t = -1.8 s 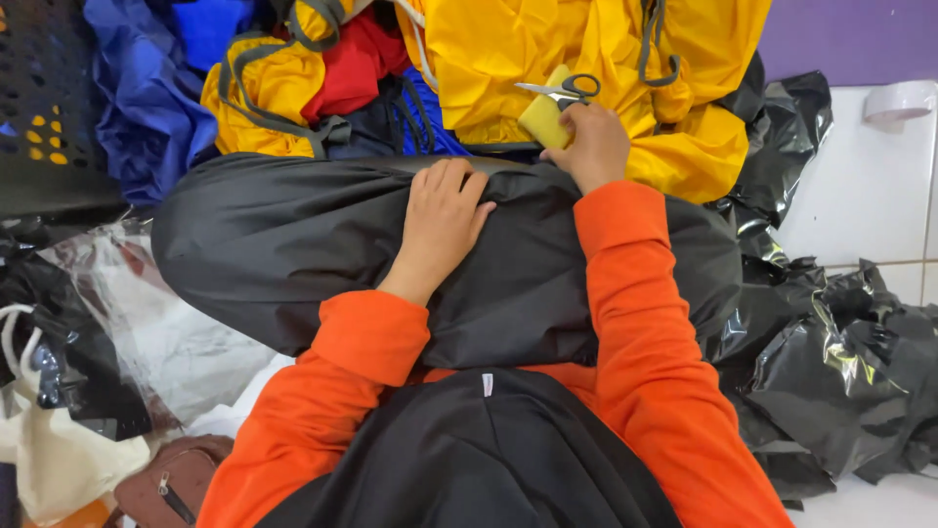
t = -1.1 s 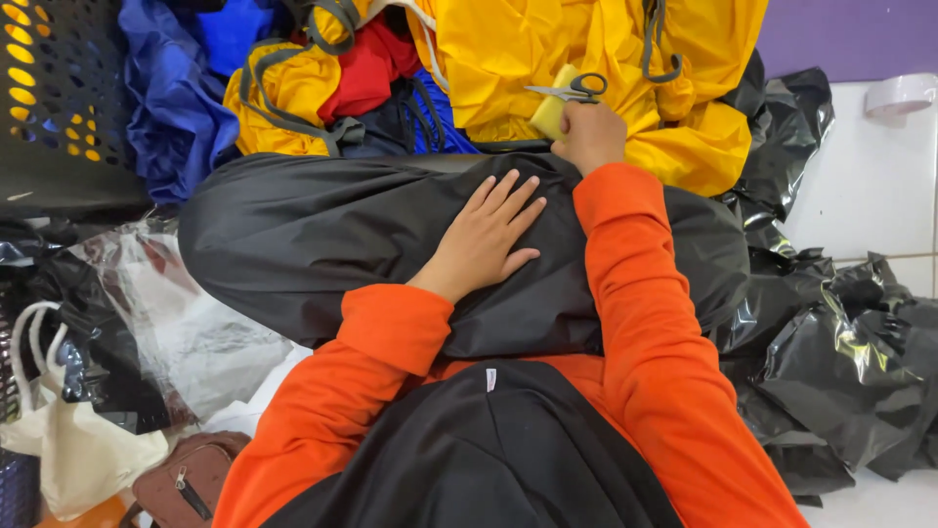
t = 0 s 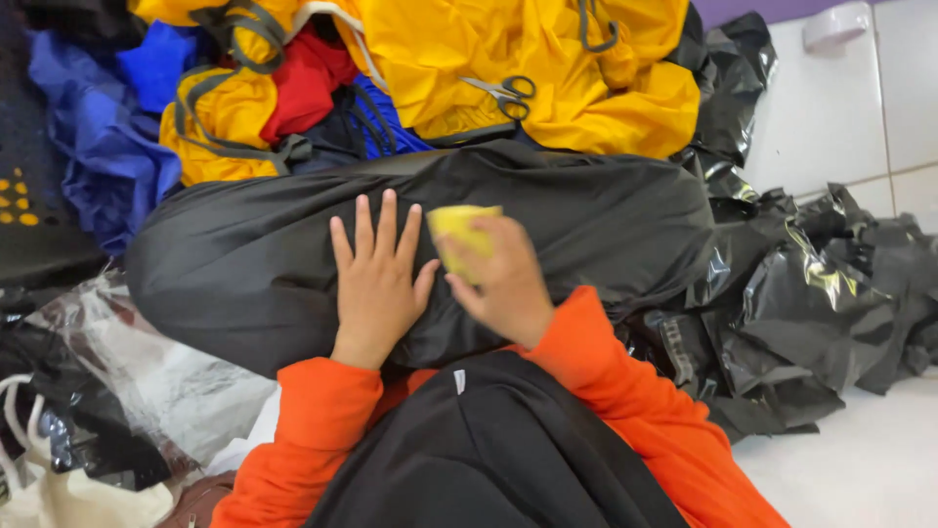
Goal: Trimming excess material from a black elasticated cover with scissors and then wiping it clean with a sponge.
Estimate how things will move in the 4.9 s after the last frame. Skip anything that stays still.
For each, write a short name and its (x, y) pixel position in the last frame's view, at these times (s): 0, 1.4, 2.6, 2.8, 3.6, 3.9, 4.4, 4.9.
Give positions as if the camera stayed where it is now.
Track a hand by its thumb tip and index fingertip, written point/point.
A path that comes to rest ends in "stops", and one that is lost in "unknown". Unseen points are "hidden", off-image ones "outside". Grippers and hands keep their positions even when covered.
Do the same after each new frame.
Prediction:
yellow sponge: (463, 238) (570, 238) (572, 284) (693, 227) (689, 226) (591, 219) (514, 220) (445, 282)
black elasticated cover: (422, 257) (415, 260) (425, 265) (423, 263) (427, 263) (435, 264) (440, 262) (442, 249)
left hand: (435, 266)/(415, 209) (512, 306)/(481, 226) (534, 342)/(529, 255) (530, 337)/(521, 253) (525, 326)/(520, 293) (498, 285)/(493, 232) (497, 278)/(478, 217) (292, 268)/(225, 219)
right hand: (450, 277)/(451, 239) (570, 238)/(597, 205) (564, 291)/(574, 262) (677, 231)/(694, 213) (679, 226)/(693, 209) (583, 222)/(588, 205) (517, 222)/(520, 196) (449, 286)/(447, 264)

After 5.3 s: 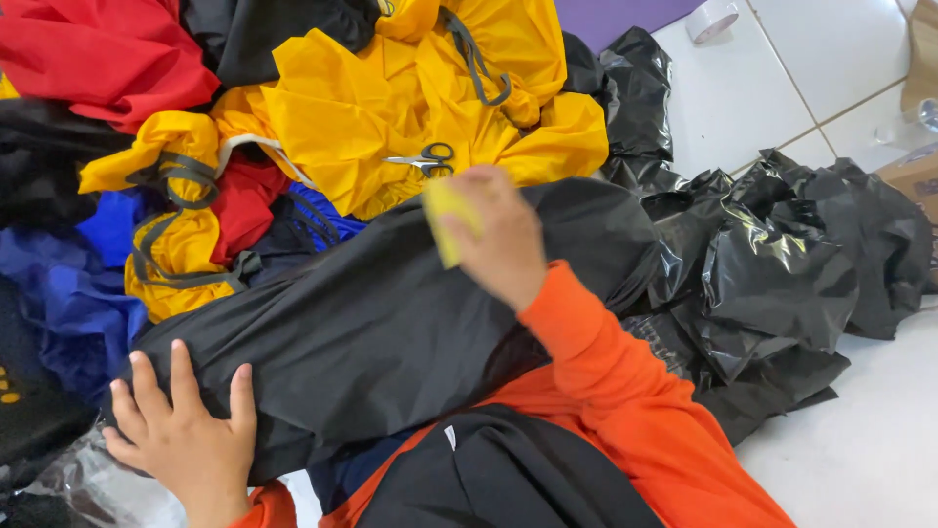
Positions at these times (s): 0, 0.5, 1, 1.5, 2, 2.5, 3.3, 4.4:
yellow sponge: (450, 220) (372, 286) (193, 383) (502, 190) (381, 339) (433, 328) (460, 330) (465, 312)
black elasticated cover: (393, 320) (404, 314) (412, 307) (402, 316) (404, 314) (382, 332) (378, 333) (375, 343)
left hand: (244, 370)/(178, 349) (192, 366)/(151, 350) (184, 370)/(150, 351) (185, 358)/(146, 349) (175, 366)/(143, 349) (437, 409)/(420, 370) (437, 337)/(413, 287) (438, 348)/(442, 340)
right hand: (447, 226)/(447, 195) (357, 293)/(374, 281) (205, 389)/(173, 371) (498, 194)/(497, 168) (379, 330)/(381, 305) (450, 317)/(447, 286) (467, 329)/(462, 308) (471, 312)/(464, 288)

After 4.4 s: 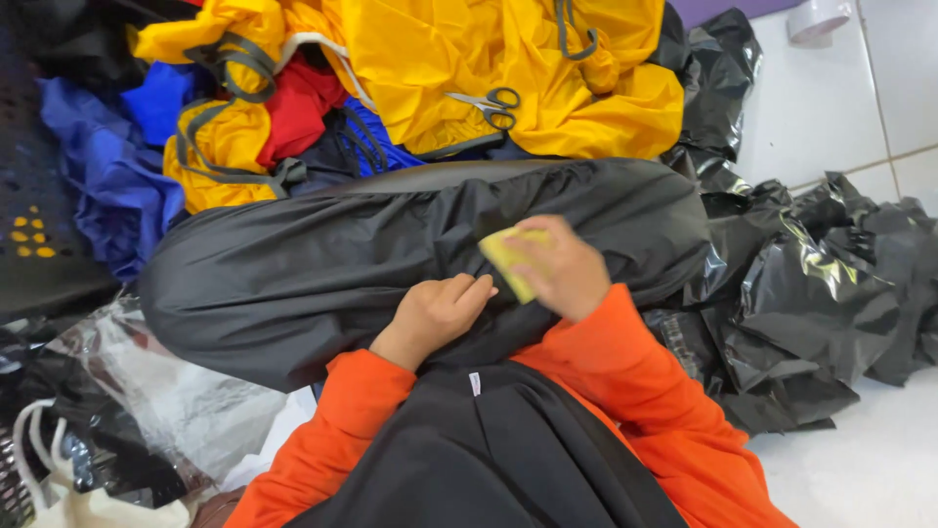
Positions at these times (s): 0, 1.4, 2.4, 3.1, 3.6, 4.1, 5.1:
yellow sponge: (513, 260) (598, 165) (520, 223) (583, 180) (500, 224) (471, 255) (670, 213)
left hand: (485, 288)/(489, 281) (480, 270)/(469, 280) (477, 271)/(467, 277) (476, 274)/(467, 276) (547, 358)/(571, 340) unknown
right hand: (519, 261)/(518, 234) (593, 170)/(601, 140) (530, 226)/(532, 194) (577, 177)/(580, 155) (505, 219)/(499, 202) (473, 262)/(460, 245) (669, 221)/(679, 204)

